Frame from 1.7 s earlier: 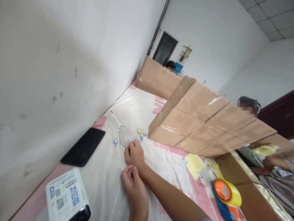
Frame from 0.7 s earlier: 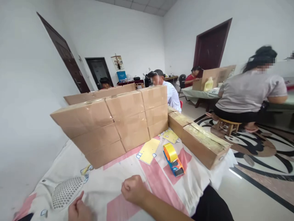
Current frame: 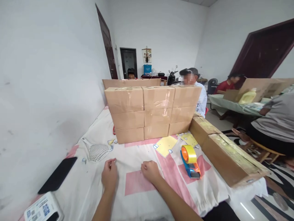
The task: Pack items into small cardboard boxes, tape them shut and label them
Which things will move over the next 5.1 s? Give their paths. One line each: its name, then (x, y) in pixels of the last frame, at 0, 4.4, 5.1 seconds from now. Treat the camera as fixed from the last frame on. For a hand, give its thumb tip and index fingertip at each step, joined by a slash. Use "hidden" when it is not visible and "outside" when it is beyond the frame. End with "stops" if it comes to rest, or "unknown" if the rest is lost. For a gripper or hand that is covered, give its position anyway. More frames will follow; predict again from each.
red snack packet: (114, 130) (115, 136) (133, 177)
left hand: (113, 163)/(114, 161) (102, 138)/(102, 141) (120, 191)/(127, 181)
right hand: (144, 167)/(147, 171) (156, 195)/(151, 164) (160, 180)/(157, 157)

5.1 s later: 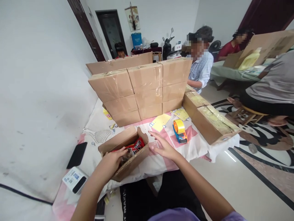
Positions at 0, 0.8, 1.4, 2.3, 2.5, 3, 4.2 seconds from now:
small cardboard box: (125, 153) (140, 155) (140, 153) stops
tape dispenser with yellow tape: (180, 131) (180, 131) (180, 134) (181, 156) (178, 153) (188, 141) (177, 135)
left hand: (123, 159)/(127, 152) (121, 147)/(125, 148) (142, 156)/(140, 146) (186, 178)/(184, 183) (182, 180)/(180, 189) (152, 169)/(153, 166) (137, 147)/(140, 143)

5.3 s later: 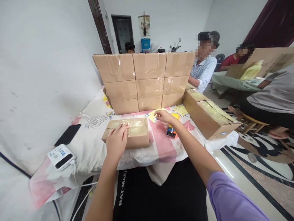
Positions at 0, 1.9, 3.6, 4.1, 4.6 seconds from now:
small cardboard box: (129, 133) (224, 129) (213, 120) stops
small cardboard box: hidden hidden hidden (100, 128) (129, 136)
yellow snack packet: (107, 101) (107, 101) hidden (70, 122) (83, 123)
left hand: (125, 131)/(129, 129) (108, 157)/(111, 144) unknown
right hand: (156, 120)/(154, 118) (224, 143)/(255, 134) (141, 133)/(139, 129) (142, 137)/(143, 119) (143, 147)/(145, 121)

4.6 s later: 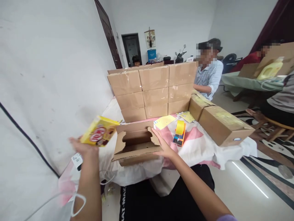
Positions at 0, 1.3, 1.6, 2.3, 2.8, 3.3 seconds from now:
small cardboard box: (136, 143) (134, 146) (134, 145) (133, 140) (137, 146) (143, 144)
yellow snack packet: (100, 132) (141, 143) (137, 141) (137, 141) (137, 141) hidden
left hand: (70, 136)/(86, 136) (131, 143)/(135, 139) (125, 140)/(129, 134) unknown
right hand: (149, 154)/(151, 129) (153, 155)/(147, 137) (154, 150)/(148, 140) (153, 146)/(144, 131) (157, 140)/(152, 128) (156, 139)/(154, 125)

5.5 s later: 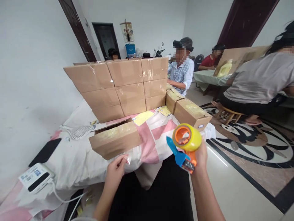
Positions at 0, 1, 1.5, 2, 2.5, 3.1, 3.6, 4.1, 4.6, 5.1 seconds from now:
tape dispenser with yellow tape: (185, 145) (156, 122) stops
small cardboard box: (115, 139) (115, 139) (118, 138) (118, 139) (92, 141) stops
yellow label sheet: (143, 118) (143, 118) (143, 118) (143, 118) (143, 118) (141, 117) (142, 118) (145, 129) (148, 132) (152, 131)
left hand: (128, 156)/(129, 156) (136, 156)/(137, 145) (124, 139)/(121, 128) (123, 144)/(125, 138) (97, 159)/(101, 160) (138, 120)/(135, 117) (133, 121)/(135, 124) (133, 141)/(128, 131) (133, 143)/(137, 142) (134, 145)/(134, 142)
right hand: (199, 134)/(187, 132) (148, 174)/(147, 182) (125, 129)/(124, 129) (139, 116)/(139, 114) (134, 121)/(139, 115) (137, 140)/(137, 133) (145, 130)/(145, 128) (136, 138)/(138, 131) (142, 141)/(145, 133) unknown

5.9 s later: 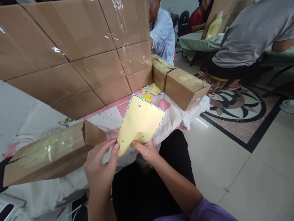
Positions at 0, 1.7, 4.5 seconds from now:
small cardboard box: (53, 153) (53, 153) (64, 148)
yellow label sheet: (139, 123) (124, 113) (124, 113)
left hand: (117, 145)/(115, 140) (124, 140)/(122, 136) unknown
right hand: (130, 141)/(129, 133) (181, 116)/(180, 117) (104, 139)/(101, 123)

